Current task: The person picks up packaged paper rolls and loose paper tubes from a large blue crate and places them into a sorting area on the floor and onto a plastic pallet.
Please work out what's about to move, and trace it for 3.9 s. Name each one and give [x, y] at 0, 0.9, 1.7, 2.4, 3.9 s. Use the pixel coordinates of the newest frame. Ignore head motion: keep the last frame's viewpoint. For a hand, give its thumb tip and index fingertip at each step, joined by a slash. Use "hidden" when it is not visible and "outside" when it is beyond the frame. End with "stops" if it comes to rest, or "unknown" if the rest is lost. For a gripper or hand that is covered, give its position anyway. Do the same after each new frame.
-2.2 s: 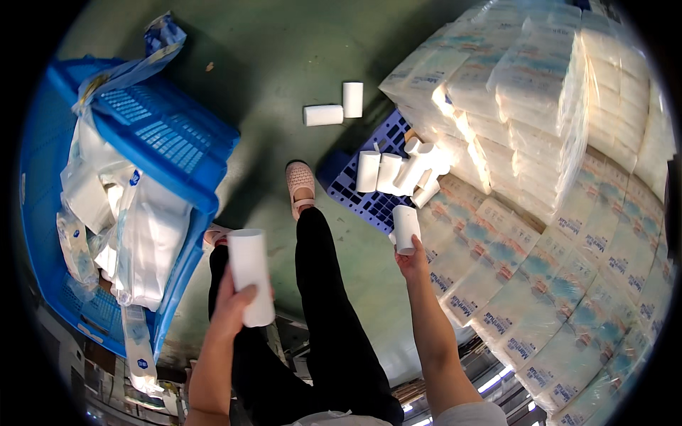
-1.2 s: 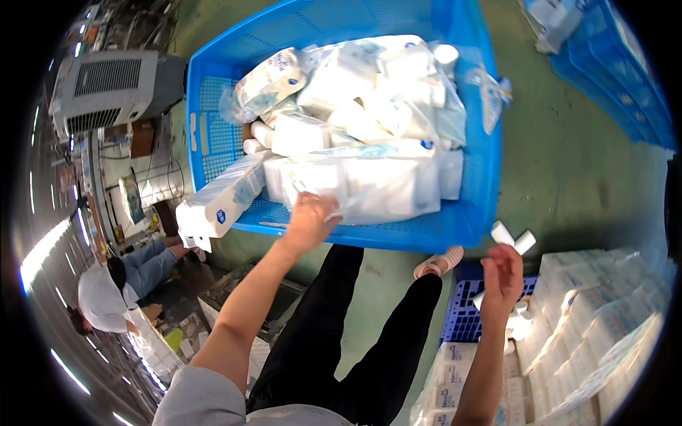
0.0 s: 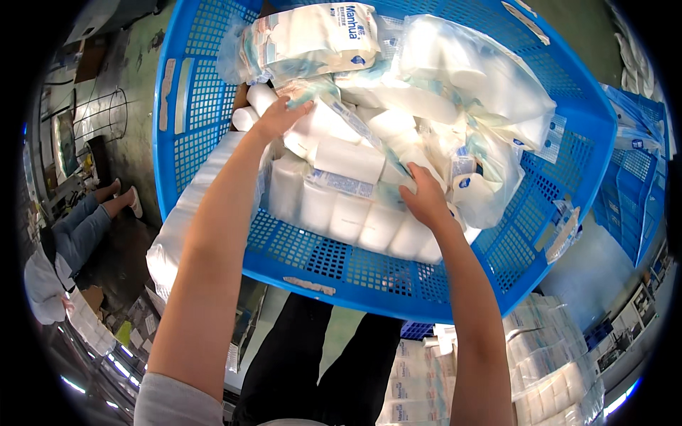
torn clear bag of paper rolls: [474, 80] [474, 80] [474, 80] [474, 80] [473, 162]
long printed pack of paper rolls: [357, 208] [435, 86] [523, 278] [523, 290] [510, 308]
left hand: [307, 107]/[296, 105] [269, 6]/outside [309, 132]/[308, 133] [354, 199]/[389, 167] [426, 243]/[432, 229]
right hand: [404, 189]/[409, 165] [466, 200]/[521, 154] [528, 336]/[525, 318] [533, 337]/[524, 321] [476, 365]/[489, 340]

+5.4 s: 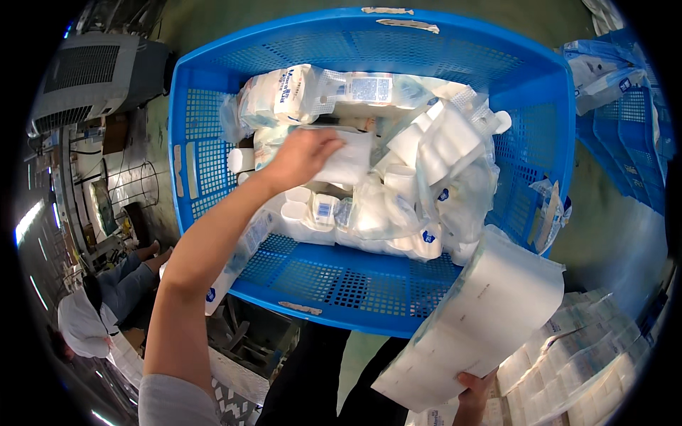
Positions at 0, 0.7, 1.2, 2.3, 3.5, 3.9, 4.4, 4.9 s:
long printed pack of paper rolls: [477, 319] [476, 323] [466, 308] [450, 328] [379, 401] [350, 331] [324, 362] [352, 335]
wrapped pack of white rolls: [336, 157] [292, 173] [294, 161] stops
long clear pack of white rolls: [389, 92] [389, 92] [389, 92] [406, 97] [425, 151] stops
left hand: [339, 144]/[335, 146] [233, 220]/[232, 225] [310, 149]/[318, 135] [385, 103]/[405, 70] [362, 410]/[377, 380] [369, 355]/[383, 345] [331, 369]/[317, 358] [323, 363]/[313, 357]
right hand: [463, 377]/[486, 339] [468, 377]/[486, 341] [459, 368]/[474, 329] [432, 369]/[444, 347] outside/[419, 422] [432, 335]/[434, 316] [280, 340]/[290, 335] [474, 345]/[487, 345]

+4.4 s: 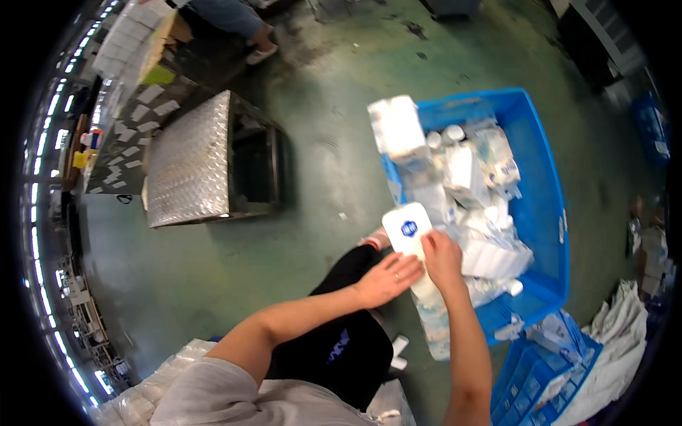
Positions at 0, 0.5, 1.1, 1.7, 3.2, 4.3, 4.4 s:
long printed pack of paper rolls: [424, 277] [432, 280] [436, 272] [444, 265] [446, 251] [447, 264] [451, 267]
left hand: [403, 284]/[421, 270] [405, 275]/[424, 267] [419, 287]/[434, 285] [420, 296]/[430, 293] [417, 233]/[419, 231] [411, 261]/[420, 260] [410, 269]/[420, 268]
right hand: [424, 238]/[427, 242] [455, 348]/[459, 354] [469, 298]/[469, 292] [484, 278]/[487, 270] [348, 412]/[344, 408] [382, 403]/[383, 400] [418, 402]/[421, 399]

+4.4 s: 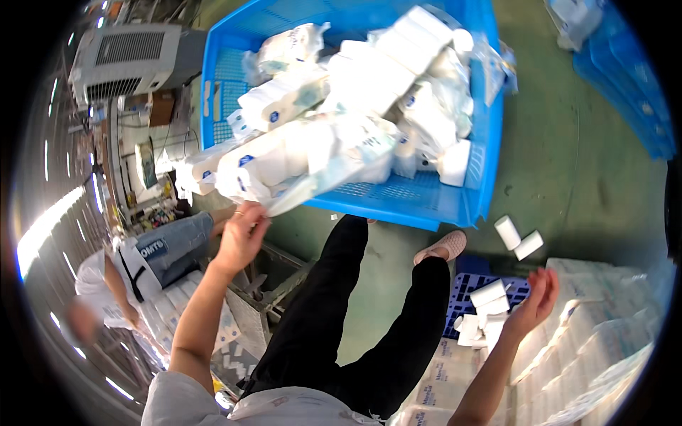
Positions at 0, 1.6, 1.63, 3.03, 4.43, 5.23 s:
long printed pack of paper rolls: [304, 160] [280, 157] [282, 156] [293, 159] [300, 145] [325, 144]
white paper roll with small print: hidden [322, 116] [326, 119] [355, 184] [350, 184] [361, 193]
left hand: [265, 224]/[266, 212] [229, 198]/[225, 194] [229, 198]/[226, 194] [289, 160]/[294, 131] [331, 163]/[330, 133] [317, 133]/[332, 121]
right hand: [543, 281]/[547, 268] [331, 113]/[328, 91] [331, 113]/[328, 93] [344, 189]/[341, 172] [328, 179]/[329, 176] [353, 197]/[358, 172]

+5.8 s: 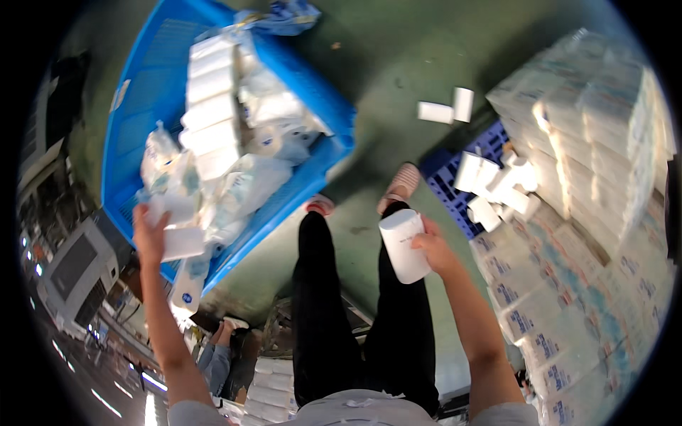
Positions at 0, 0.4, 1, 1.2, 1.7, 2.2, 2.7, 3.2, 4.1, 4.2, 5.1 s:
white paper roll with small print: [405, 246] [464, 245] [507, 215] [508, 211] [509, 211] [526, 228] [555, 286] hidden hidden hidden hidden
pair of white paper rolls: [176, 226] [341, 228] [500, 193] [498, 188] hidden hidden hidden hidden hidden hidden hidden
bunch of white paper rolls: hidden hidden hidden hidden [490, 188] [504, 199] [544, 263] hidden hidden hidden hidden
left hand: [164, 215]/[148, 204] [350, 217]/[345, 182] [514, 188]/[511, 173] [500, 161]/[493, 146] [483, 173]/[473, 157] [502, 194]/[493, 169] [563, 271]/[547, 213] unknown
right hand: [413, 243]/[400, 219] [477, 245]/[471, 231] [515, 218]/[514, 208] [517, 211]/[513, 203] [523, 198]/[513, 189] [531, 205]/[519, 197] [559, 250]/[543, 241] unknown

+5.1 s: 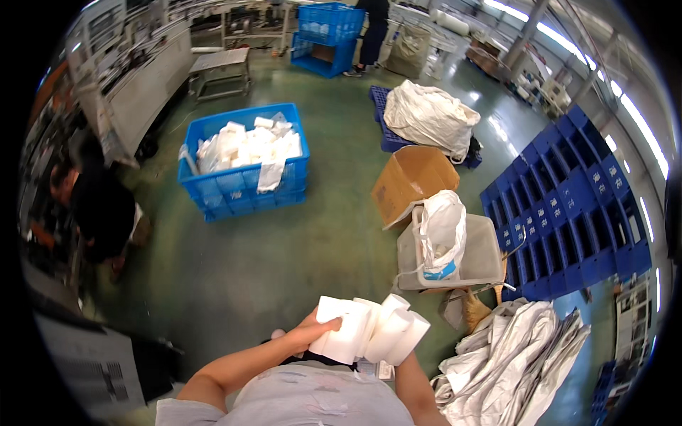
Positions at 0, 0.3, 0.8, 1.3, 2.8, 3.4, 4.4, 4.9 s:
white paper roll with small print: [407, 339] [404, 270] [423, 162] hidden hidden hidden hidden hidden
bunch of white paper rolls: [362, 329] [372, 245] [401, 141] hidden hidden hidden hidden hidden
left hand: [341, 321]/[339, 310] [358, 219]/[357, 219] [393, 118]/[395, 126] [422, 129]/[420, 130] outside outside unknown
right hand: [395, 311]/[381, 315] [403, 245]/[389, 250] [436, 146]/[427, 150] [423, 198]/[419, 204] outside outside unknown

